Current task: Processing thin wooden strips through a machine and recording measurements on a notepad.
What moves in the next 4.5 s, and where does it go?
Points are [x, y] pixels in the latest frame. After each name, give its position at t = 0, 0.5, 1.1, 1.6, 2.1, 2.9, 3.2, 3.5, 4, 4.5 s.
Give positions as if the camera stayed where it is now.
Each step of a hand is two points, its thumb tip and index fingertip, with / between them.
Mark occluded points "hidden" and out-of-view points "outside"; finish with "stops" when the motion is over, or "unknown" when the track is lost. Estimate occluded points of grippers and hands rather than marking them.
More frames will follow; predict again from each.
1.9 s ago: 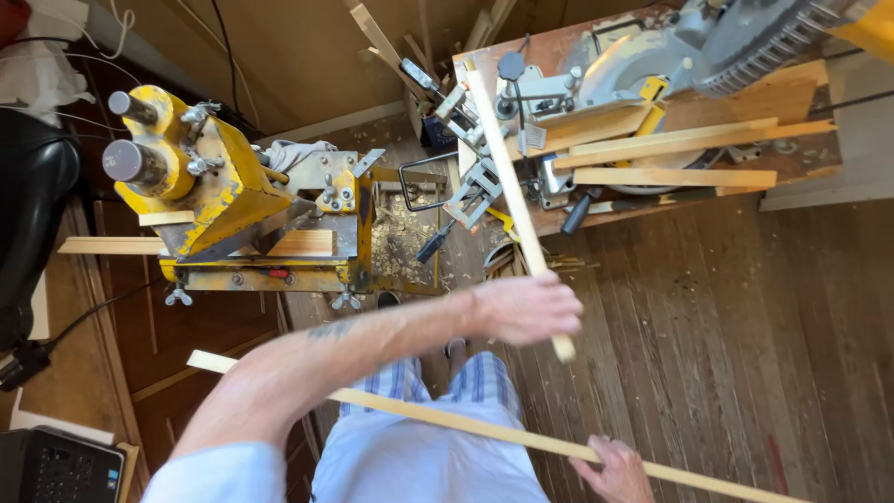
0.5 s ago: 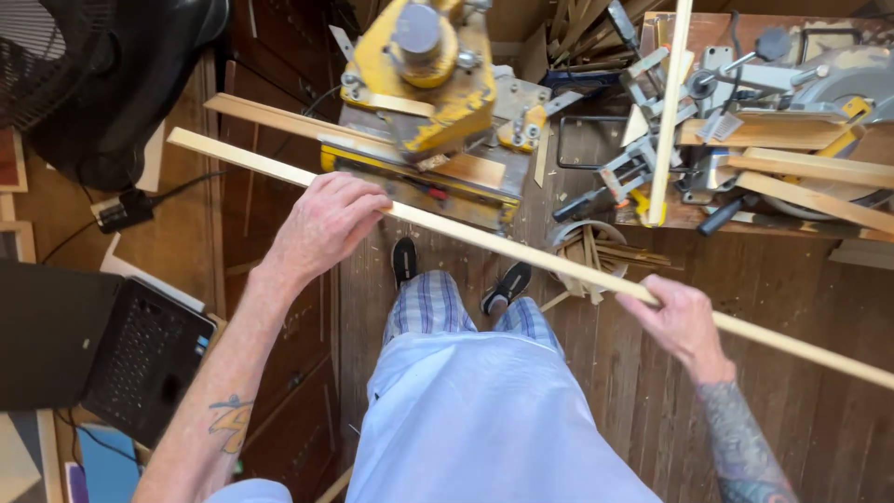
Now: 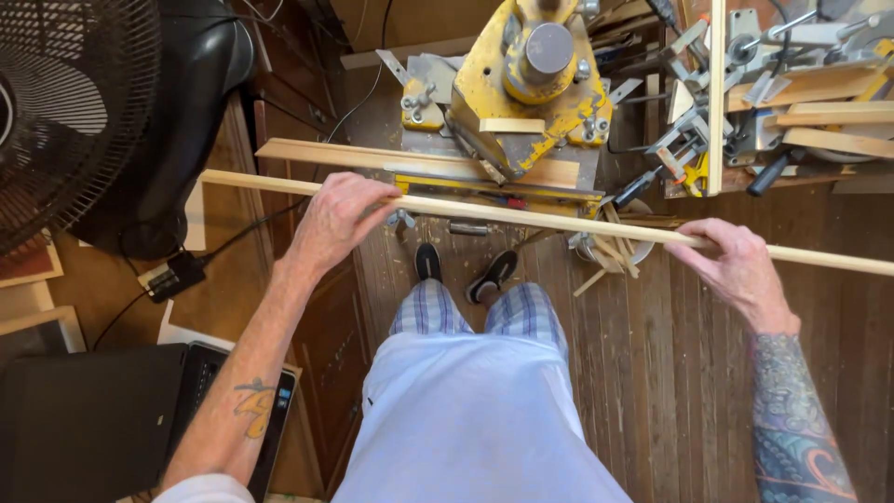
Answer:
long thin wooden strip: [566, 224] [571, 175] [552, 167] stops
left hand: [397, 211]/[397, 196] [422, 182]/[442, 157] [448, 174]/[452, 159] [449, 171]/[453, 157] [451, 176]/[449, 159] stops
right hand: [670, 250]/[679, 234] [629, 188]/[631, 182] [555, 186]/[567, 166] [552, 183]/[573, 162] [551, 181]/[561, 163] stops

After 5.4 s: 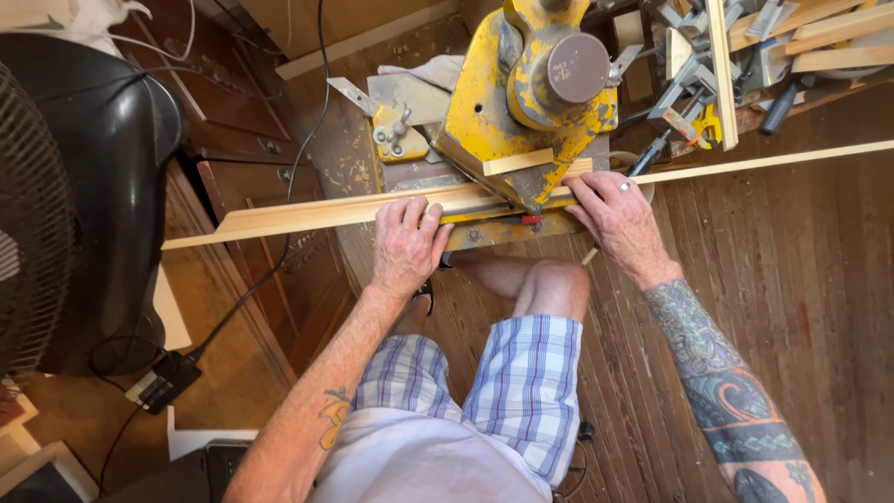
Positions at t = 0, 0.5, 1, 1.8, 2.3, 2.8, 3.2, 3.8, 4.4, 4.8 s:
long thin wooden strip: [559, 191] [562, 189] [563, 180] [565, 190] [568, 193] [549, 194] [722, 186] [650, 197] [806, 181] [854, 159]
short mitred wooden strip: hidden hidden hidden hidden hidden hidden [337, 258] [173, 418] [191, 405] [191, 405]
left hand: [451, 225]/[439, 207] [451, 225]/[439, 205] [445, 223]/[436, 206] [453, 226]/[441, 210] [454, 225]/[439, 208] [442, 224]/[437, 210] [410, 270]/[426, 258] [246, 405]/[258, 386] [334, 321]/[328, 304] [572, 207]/[569, 183]
right hand: [566, 203]/[569, 181] [568, 203]/[572, 182] [570, 196]/[567, 179] [570, 204]/[570, 183] [569, 207]/[573, 186] [566, 206]/[571, 186] [567, 214]/[593, 216] [571, 211]/[576, 195] stops

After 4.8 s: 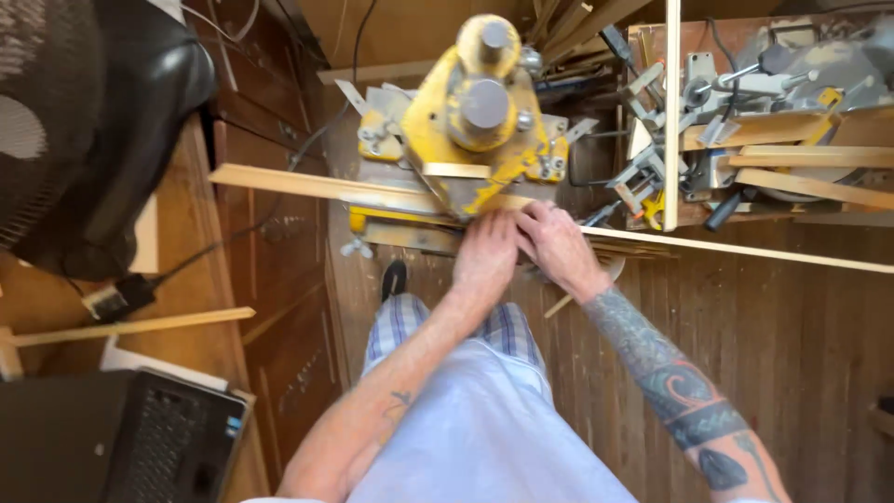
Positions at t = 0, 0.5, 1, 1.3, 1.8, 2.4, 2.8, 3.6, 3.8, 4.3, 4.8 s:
long thin wooden strip: [726, 249] [711, 235] [710, 246] [712, 245] [718, 228] [704, 214] [696, 210] [691, 206] stops
small wooden block: [457, 170] [457, 170] [457, 170] [468, 189] [532, 203] hidden hidden hidden hidden hidden hidden
left hand: [509, 236]/[511, 215] [523, 251]/[525, 223] [500, 224]/[507, 208] [459, 192]/[475, 181] [582, 204]/[581, 202] [541, 212]/[541, 190] [561, 218]/[541, 195] [569, 234]/[533, 183] [563, 228]/[532, 183] stops
right hand: [508, 237]/[514, 225] [610, 242]/[610, 232] [644, 254]/[644, 237] [651, 255]/[652, 234] [650, 243]/[649, 226] [629, 222]/[623, 216] [621, 213]/[616, 218] [613, 207]/[622, 222] stops

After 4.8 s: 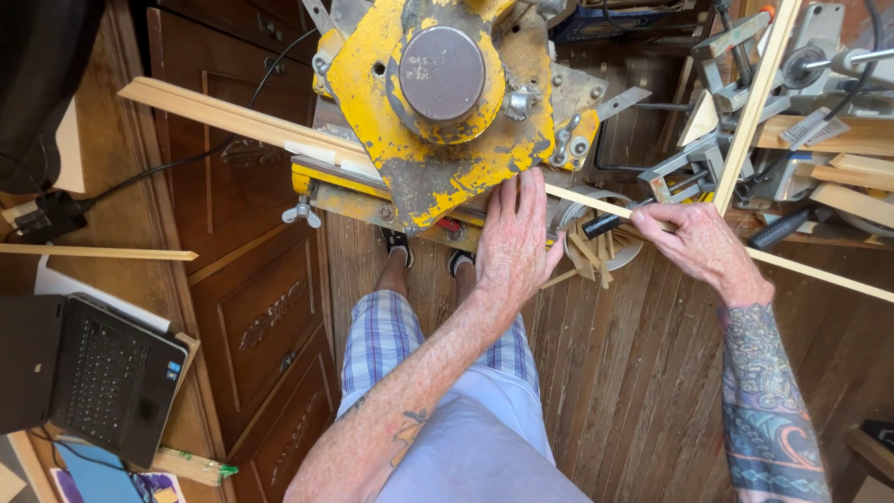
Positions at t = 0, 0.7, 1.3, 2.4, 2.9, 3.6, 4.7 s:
long thin wooden strip: [733, 247] [734, 247] [746, 261] [732, 261] [738, 258] [761, 273] outside
left hand: [564, 235]/[533, 167] [563, 233]/[533, 168] [560, 222]/[543, 176] [559, 217]/[554, 177] [571, 224]/[555, 181] [571, 231]/[560, 180] outside
right hand: [636, 217]/[642, 234] [638, 219]/[647, 234] [553, 238]/[557, 193] [557, 234]/[555, 195] [631, 226]/[668, 249] [651, 236]/[673, 262] outside/[883, 471]

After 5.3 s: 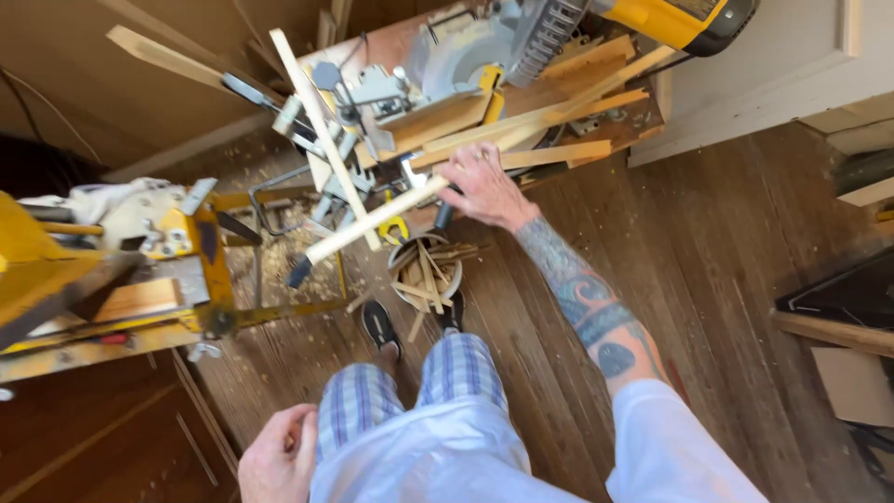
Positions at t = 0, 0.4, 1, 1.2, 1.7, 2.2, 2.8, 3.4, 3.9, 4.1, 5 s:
long thin wooden strip: [496, 149] [492, 122] [498, 103] [511, 110] [523, 112] stops
small wooden block: [289, 443] hidden hidden hidden hidden hidden hidden hidden [431, 384] [438, 389] [432, 400]
left hand: [312, 417]/[313, 411] [409, 405]/[411, 393] [443, 410]/[439, 405] [444, 410]/[440, 403] [449, 406]/[444, 400] [453, 395]/[449, 393] [454, 398]/[452, 395] [447, 406]/[447, 394] [437, 387]/[437, 374] [443, 393]/[448, 383] [438, 406]/[442, 391]
right hand: [438, 188]/[437, 181] [457, 149]/[459, 136] [452, 129]/[450, 108] [467, 127]/[464, 115] [478, 143]/[478, 134] [486, 145]/[482, 132] [487, 140]/[483, 135] [486, 121]/[491, 136] [489, 139]/[477, 133] [487, 141]/[474, 131] [468, 141]/[455, 134]

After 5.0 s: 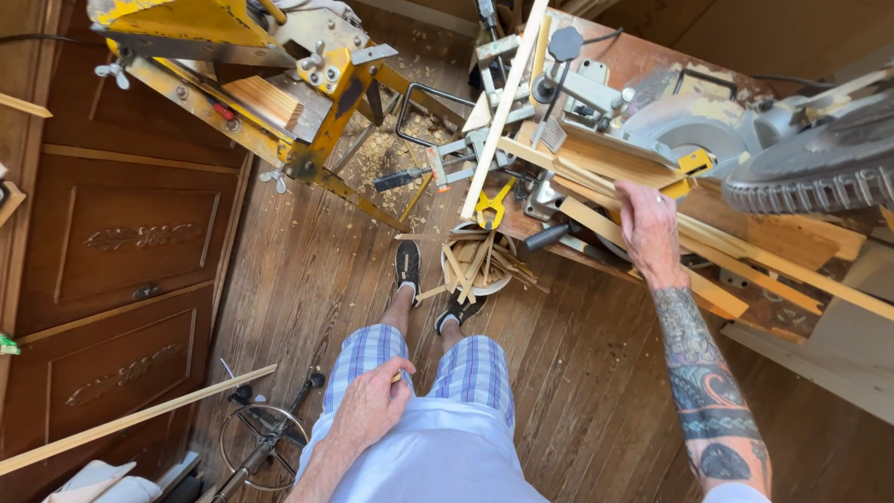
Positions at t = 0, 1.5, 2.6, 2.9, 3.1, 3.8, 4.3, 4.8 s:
short mitred wooden strip: [21, 105] [21, 105] [21, 105] [21, 105] [21, 105] outside outside outside
small wooden block: [397, 376] [452, 401] [326, 409] [166, 339] [34, 234] hidden hidden hidden
short pale wooden offcut: [648, 208] [486, 339] [456, 267] hidden hidden hidden hidden hidden
left hand: [398, 386]/[411, 376] [490, 407]/[484, 424] [346, 406]/[353, 409] [188, 323]/[201, 320] [43, 222]/[53, 219] [23, 111]/[24, 92] outside outside
right hand: [622, 202]/[618, 186] [478, 302]/[480, 290] [470, 321]/[461, 324] [433, 274]/[428, 272] [308, 249]/[310, 248] [46, 221]/[72, 220] outside [36, 126]/[24, 104]

